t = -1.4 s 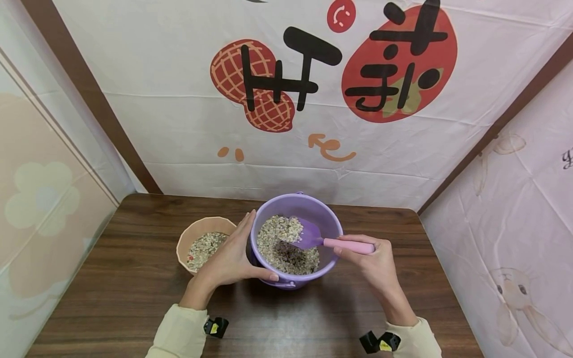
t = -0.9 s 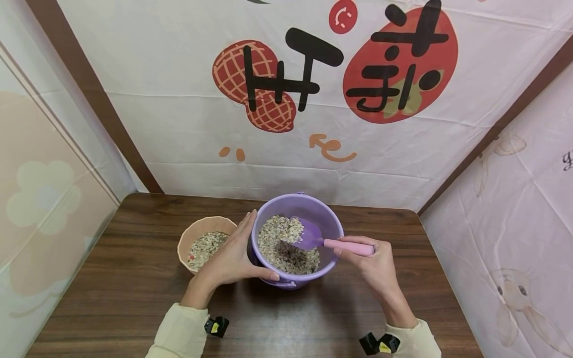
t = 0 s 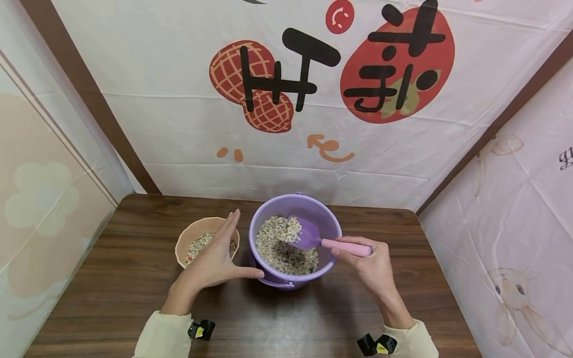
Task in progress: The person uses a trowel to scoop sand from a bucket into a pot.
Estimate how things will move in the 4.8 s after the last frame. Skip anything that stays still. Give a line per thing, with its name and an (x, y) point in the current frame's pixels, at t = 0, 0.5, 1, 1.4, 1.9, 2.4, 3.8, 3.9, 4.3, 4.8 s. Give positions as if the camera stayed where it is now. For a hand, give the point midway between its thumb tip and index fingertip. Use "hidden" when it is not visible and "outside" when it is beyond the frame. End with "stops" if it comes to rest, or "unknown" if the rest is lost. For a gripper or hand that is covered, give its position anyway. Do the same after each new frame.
purple trowel with pink handle: (320, 242) (320, 242) (320, 242) (319, 241) (320, 242) (319, 241) (258, 227) (255, 227) (250, 227) (248, 226)
left hand: (239, 240) (214, 240) (195, 245) (188, 248) (185, 246) unknown
right hand: (321, 244) (321, 244) (322, 243) (322, 244) (321, 244) (321, 243) (258, 227) (255, 227) (245, 226) (242, 225)

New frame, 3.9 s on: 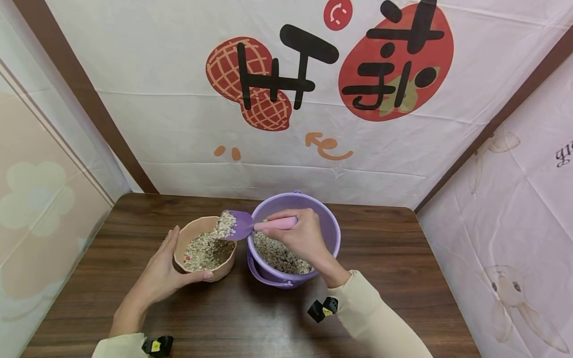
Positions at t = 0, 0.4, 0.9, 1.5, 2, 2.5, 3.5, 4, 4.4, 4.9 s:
purple trowel with pink handle: (253, 227) (248, 226) (246, 225) (247, 227) (248, 226) (254, 220) (298, 229) (317, 234) (319, 237) (320, 237)
right hand: (253, 227) (243, 226) (240, 224) (241, 225) (240, 226) (249, 222) (298, 232) (316, 236) (319, 239) (321, 240)

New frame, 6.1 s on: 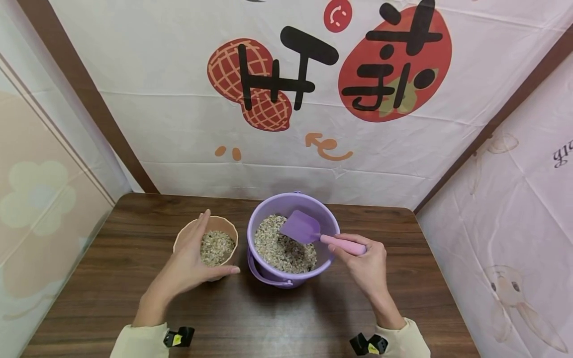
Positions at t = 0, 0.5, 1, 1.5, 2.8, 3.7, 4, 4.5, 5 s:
purple trowel with pink handle: (320, 238) (320, 237) (319, 237) (320, 238) (314, 254) (304, 252) (299, 247) (296, 243) (296, 241)
left hand: (212, 238) (235, 238) (247, 241) (252, 240) unknown
right hand: (319, 240) (321, 240) (319, 240) (320, 240) (310, 254) (298, 252) (294, 247) (292, 243) (295, 242)

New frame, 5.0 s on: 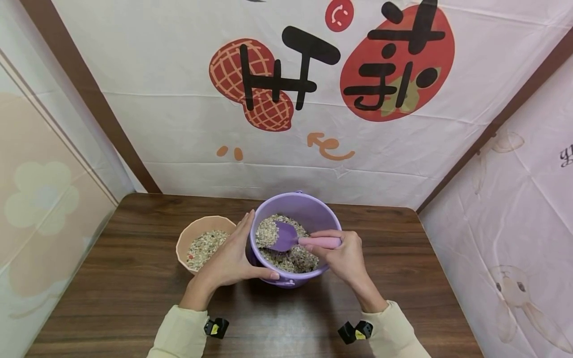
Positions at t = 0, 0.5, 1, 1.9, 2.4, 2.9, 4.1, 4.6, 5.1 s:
purple trowel with pink handle: (298, 241) (309, 234) (324, 234) (324, 235) (324, 236) (324, 235) (324, 235) (322, 236) (305, 236)
right hand: (296, 242) (311, 237) (325, 236) (325, 238) (325, 238) (325, 238) (325, 238) (323, 238) (308, 240)

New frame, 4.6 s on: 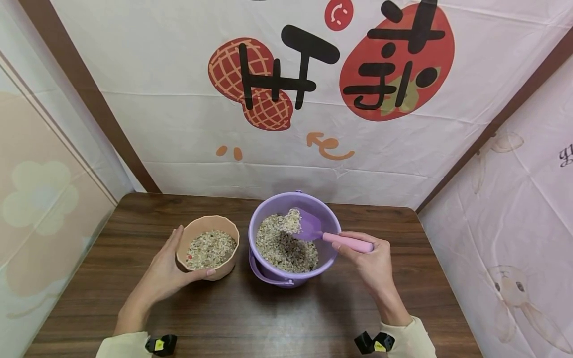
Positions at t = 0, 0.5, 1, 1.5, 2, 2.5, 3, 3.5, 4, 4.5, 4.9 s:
purple trowel with pink handle: (321, 236) (305, 236) (282, 235) (267, 233) (258, 235) (255, 235) (258, 232) (259, 232) (258, 231) (259, 231) (266, 229)
right hand: (323, 238) (307, 239) (285, 238) (267, 235) (257, 235) (253, 234) (254, 232) (254, 234) (252, 230) (253, 230) (264, 231)

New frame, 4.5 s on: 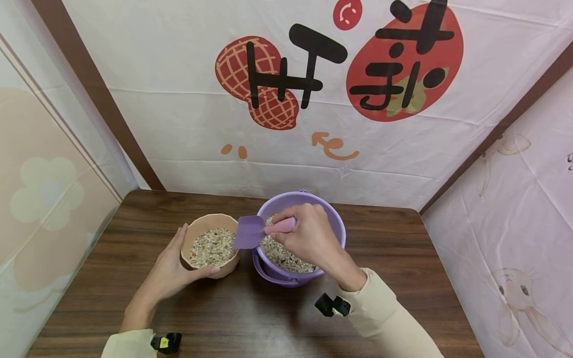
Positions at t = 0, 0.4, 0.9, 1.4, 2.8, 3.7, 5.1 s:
purple trowel with pink handle: (264, 230) (271, 228) (294, 225) (315, 231) (327, 235) (327, 235) (314, 243)
right hand: (259, 229) (269, 230) (295, 228) (316, 233) (327, 238) (327, 238) (309, 242)

